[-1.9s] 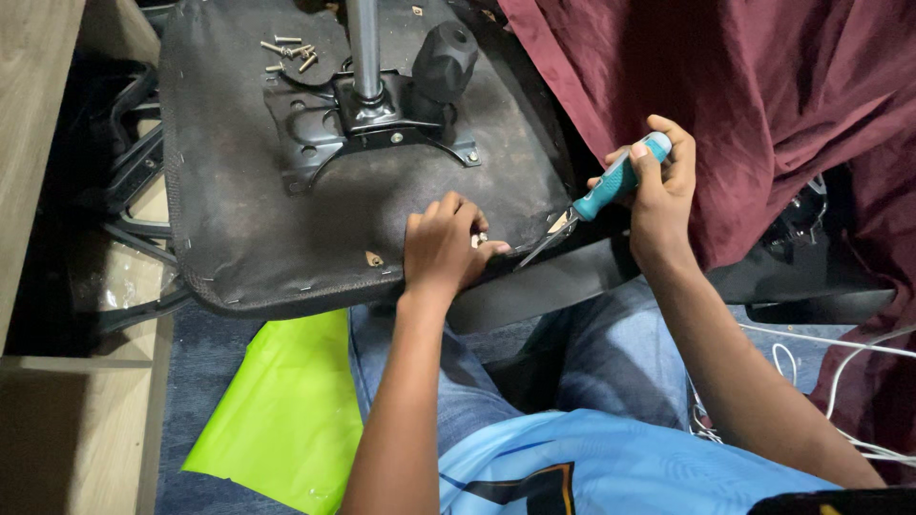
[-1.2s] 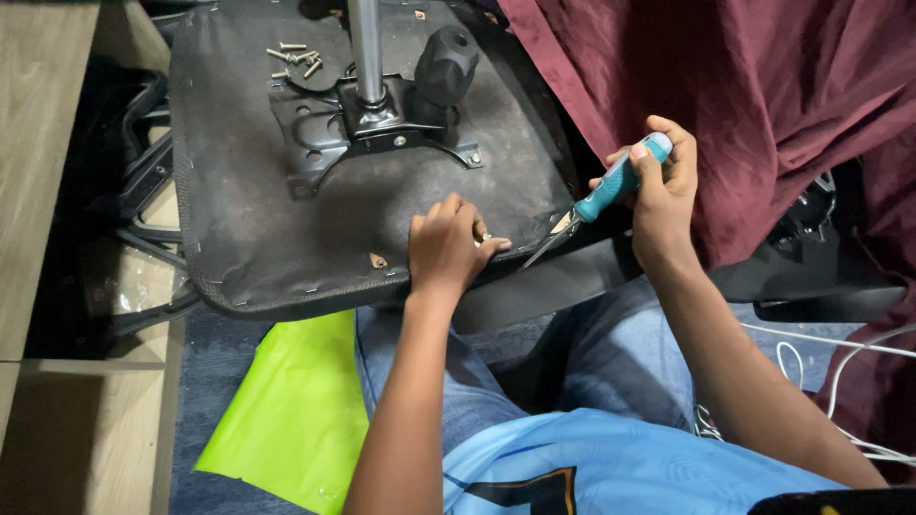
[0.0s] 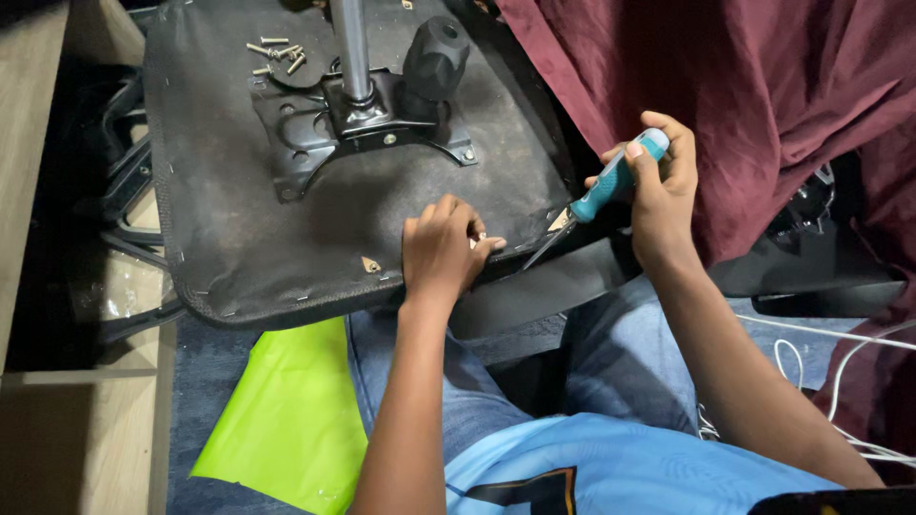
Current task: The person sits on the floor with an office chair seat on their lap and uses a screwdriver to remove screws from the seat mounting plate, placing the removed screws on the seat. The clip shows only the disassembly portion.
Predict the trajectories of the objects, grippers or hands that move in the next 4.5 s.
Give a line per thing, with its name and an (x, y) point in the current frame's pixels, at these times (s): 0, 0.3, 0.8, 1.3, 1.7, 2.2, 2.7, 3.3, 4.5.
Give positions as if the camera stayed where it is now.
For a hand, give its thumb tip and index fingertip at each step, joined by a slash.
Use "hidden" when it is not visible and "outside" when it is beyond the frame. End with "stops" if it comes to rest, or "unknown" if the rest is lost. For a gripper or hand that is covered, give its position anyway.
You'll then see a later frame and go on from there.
right hand: (634, 145)/(646, 117) (631, 149)/(642, 121) (628, 148)/(639, 119) (624, 154)/(634, 126) (621, 154)/(631, 126) (614, 157)/(624, 130) (614, 158)/(625, 129) (607, 160)/(619, 132) (601, 164)/(613, 133)

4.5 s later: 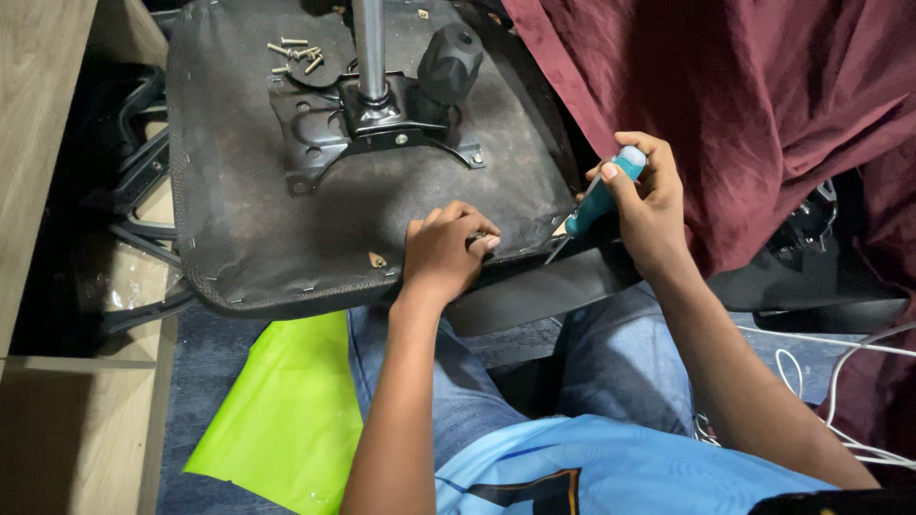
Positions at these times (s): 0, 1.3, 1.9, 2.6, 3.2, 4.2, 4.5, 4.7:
teal-handled screwdriver: (593, 207) (588, 167) (500, 161) stops
left hand: (505, 241)/(494, 231) (496, 242)/(483, 232) (490, 239)/(472, 230) (462, 225)/(471, 205) (455, 221)/(465, 200) (455, 222)/(470, 203) stops
right hand: (607, 169)/(619, 139) (591, 126)/(605, 91) (510, 148)/(521, 111) (483, 249)/(483, 235) (485, 240)/(482, 233) (485, 242)/(501, 232) (481, 247)/(489, 233) (487, 240)/(493, 233)

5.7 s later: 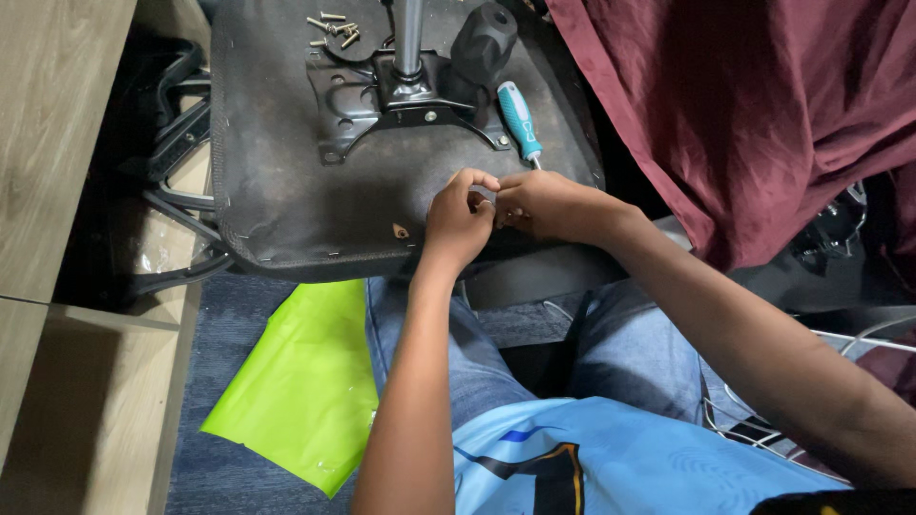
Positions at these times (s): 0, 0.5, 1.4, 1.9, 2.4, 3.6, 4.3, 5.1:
teal-handled screwdriver: (528, 140) (528, 140) (528, 140) (528, 140) (624, 93) (686, 152) (671, 142) (680, 143)
silver screw: (502, 216) (504, 217) (479, 188) (413, 144) (434, 154) stops
left hand: (483, 206)/(493, 187) (488, 205)/(497, 189) (496, 179)/(488, 181) (429, 156)/(402, 129) (433, 162)/(430, 149) (593, 209)/(598, 199) (593, 210)/(599, 199) (600, 215)/(600, 203)
right hand: (518, 227)/(508, 217) (509, 222)/(508, 214) (502, 166)/(514, 201) (533, 116)/(558, 81) (621, 63)/(621, 46) (684, 158)/(773, 99) (680, 120)/(728, 87) (709, 101)/(713, 71)

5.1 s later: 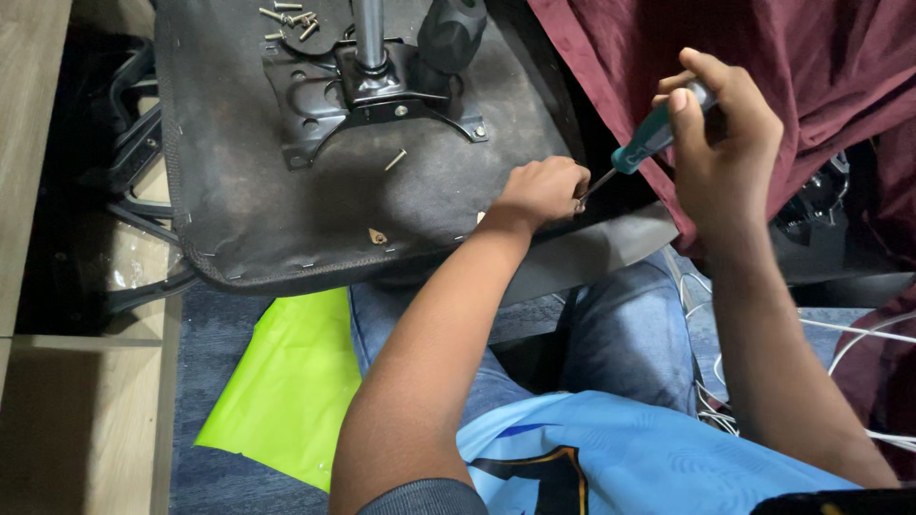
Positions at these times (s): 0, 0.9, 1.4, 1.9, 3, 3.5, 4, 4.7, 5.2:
teal-handled screwdriver: (641, 146) (631, 145) (612, 150) (623, 160) (618, 152) (621, 152) (625, 161) stops
right hand: (679, 90)/(682, 57) (632, 128)/(642, 94) (621, 128)/(635, 76) (646, 126)/(670, 99) (645, 111)/(660, 81) (644, 118)/(672, 82) (656, 123)/(673, 95) (652, 114)/(666, 88) (663, 122)/(676, 84)

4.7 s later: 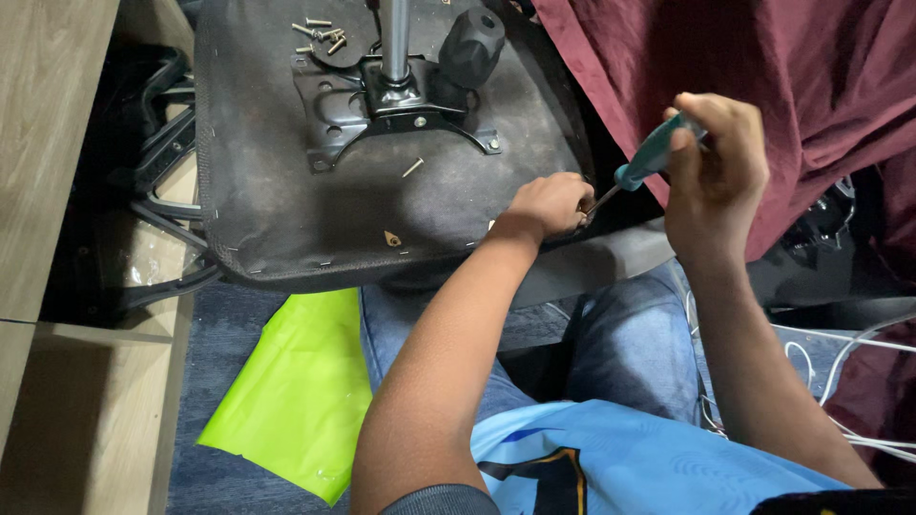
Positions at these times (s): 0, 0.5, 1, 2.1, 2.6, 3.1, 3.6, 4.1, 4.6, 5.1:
right hand: (667, 128)/(681, 104) (678, 136)/(691, 100) (681, 135)/(701, 113) (651, 152)/(661, 144) (658, 133)/(679, 90) (675, 141)/(678, 91) (642, 148)/(669, 100) (664, 153)/(692, 98) (644, 148)/(702, 104) (663, 131)/(692, 92)

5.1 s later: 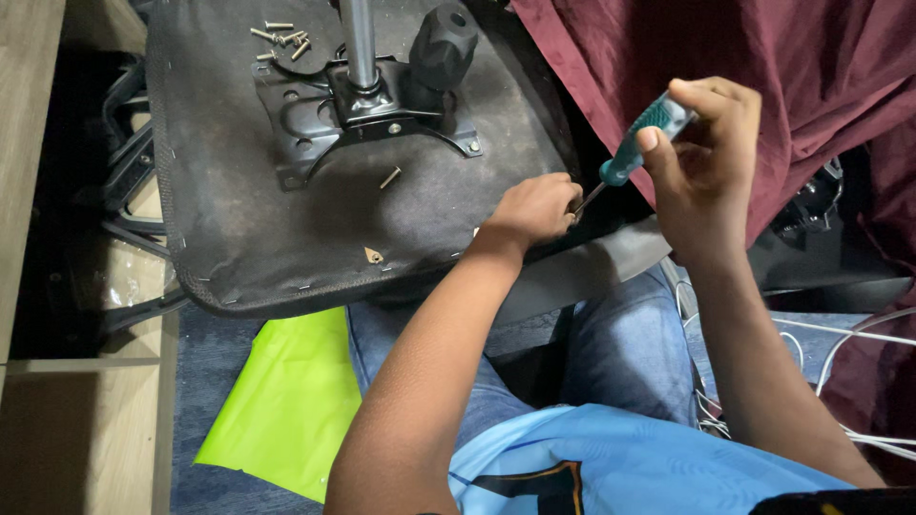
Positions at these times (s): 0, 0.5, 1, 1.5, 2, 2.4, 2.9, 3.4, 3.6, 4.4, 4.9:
teal-handled screwdriver: (628, 157) (634, 162) (634, 161) (630, 139) (645, 142) (647, 142) (645, 151) (635, 150) (638, 152) (640, 161) (651, 152)
left hand: (570, 219)/(574, 212) (572, 218)/(576, 213) (616, 214)/(628, 149) (638, 136)/(617, 122) (650, 156)/(631, 119) (646, 158)/(642, 118) (643, 175)/(629, 138) (637, 171)/(626, 129) (628, 175)/(625, 125) (646, 182)/(628, 138) (614, 202)/(646, 127)
right hand: (650, 128)/(679, 87) (675, 118)/(689, 90) (676, 131)/(686, 93) (626, 146)/(656, 100) (650, 128)/(687, 95) (667, 118)/(697, 89) (655, 132)/(676, 92) (662, 120)/(676, 91) (672, 129)/(680, 97) (662, 144)/(665, 109) (676, 138)/(703, 95)

